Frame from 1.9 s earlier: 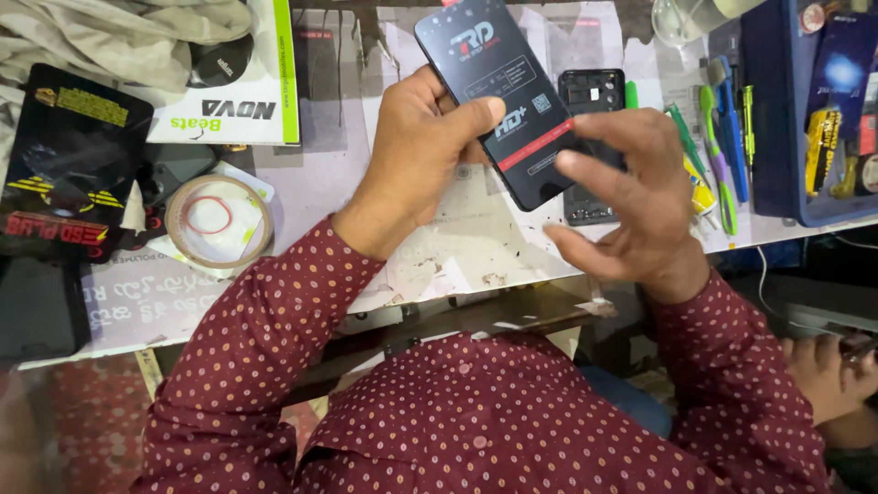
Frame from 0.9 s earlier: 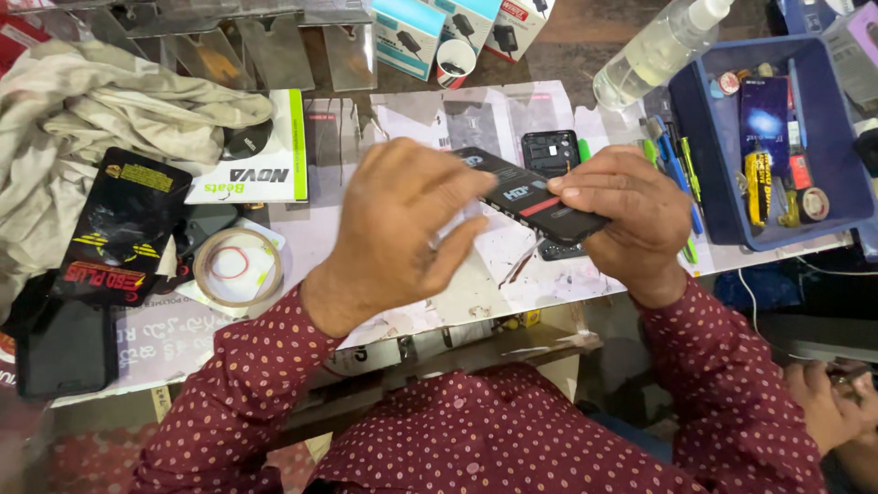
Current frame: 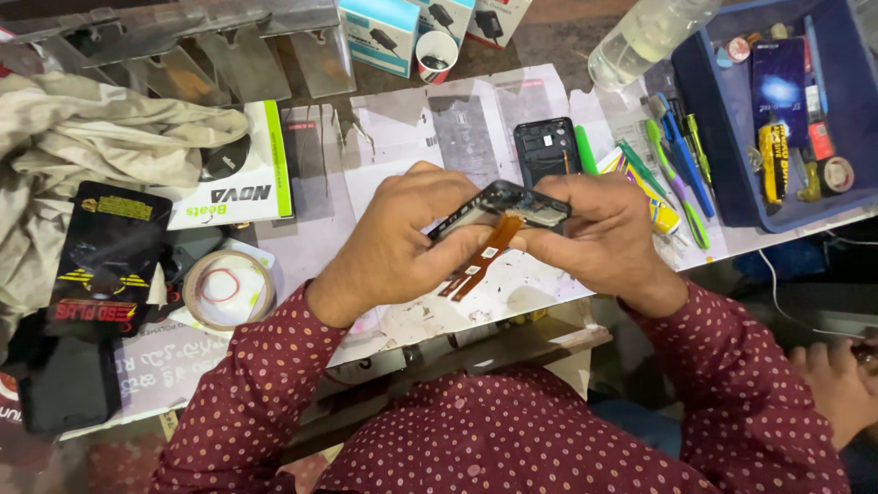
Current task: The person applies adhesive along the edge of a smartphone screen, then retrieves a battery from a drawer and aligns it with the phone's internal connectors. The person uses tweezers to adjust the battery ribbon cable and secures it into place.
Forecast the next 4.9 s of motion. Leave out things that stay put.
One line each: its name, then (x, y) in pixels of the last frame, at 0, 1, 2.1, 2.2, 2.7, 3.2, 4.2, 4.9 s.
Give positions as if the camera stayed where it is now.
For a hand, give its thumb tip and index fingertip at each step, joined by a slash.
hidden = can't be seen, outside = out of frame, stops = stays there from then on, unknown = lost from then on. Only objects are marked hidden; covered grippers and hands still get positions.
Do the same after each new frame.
smartphone with orange ribbon cable: (497, 215) (464, 254) (451, 255) (452, 254) (454, 251) (450, 252) (448, 256) (437, 256)
left hand: (480, 237)/(484, 218) (481, 240)/(483, 236) (470, 219)/(474, 214) (469, 217)/(472, 211) (467, 218)/(471, 214) (464, 216)/(472, 214) (464, 220)/(465, 220) (461, 221)/(458, 226)
right hand: (517, 238)/(523, 218) (509, 252)/(506, 234) (501, 235)/(493, 205) (495, 230)/(489, 204) (497, 226)/(491, 207) (496, 235)/(489, 201) (491, 214)/(486, 201) (484, 214)/(474, 188)

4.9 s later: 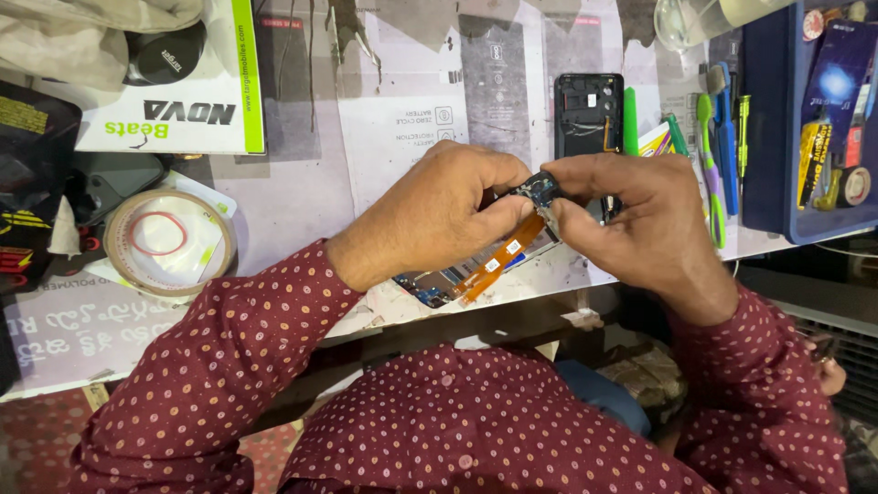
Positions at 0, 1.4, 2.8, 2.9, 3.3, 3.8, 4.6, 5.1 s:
long metal tweezers: hidden (631, 200) (686, 218) (733, 195) (665, 263) (619, 279) (640, 246) (650, 250)
right hand: (553, 202)/(547, 166) (631, 185)/(635, 172) (685, 238)/(685, 208) (699, 243)/(697, 219) (603, 252)/(613, 243) (570, 239)/(587, 222) (582, 222)/(599, 213) (591, 229)/(606, 221)

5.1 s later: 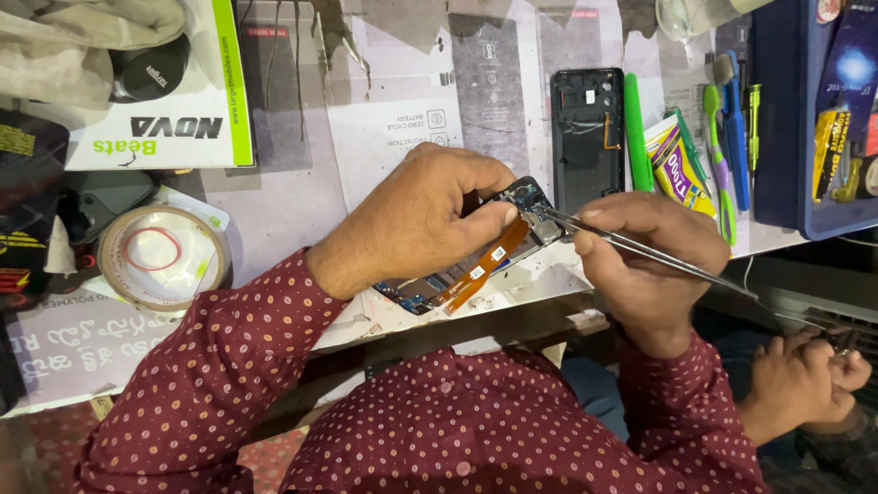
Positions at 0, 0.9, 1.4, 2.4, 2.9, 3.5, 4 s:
long metal tweezers: (642, 250) (629, 233) (635, 201) (634, 215) (633, 215) (631, 189) (625, 185)
right hand: (581, 228)/(596, 220) (578, 226)/(590, 211) (581, 215)/(586, 200) (577, 230)/(580, 213) (575, 233)/(579, 218) (580, 218)/(576, 198) (590, 207)/(578, 191)

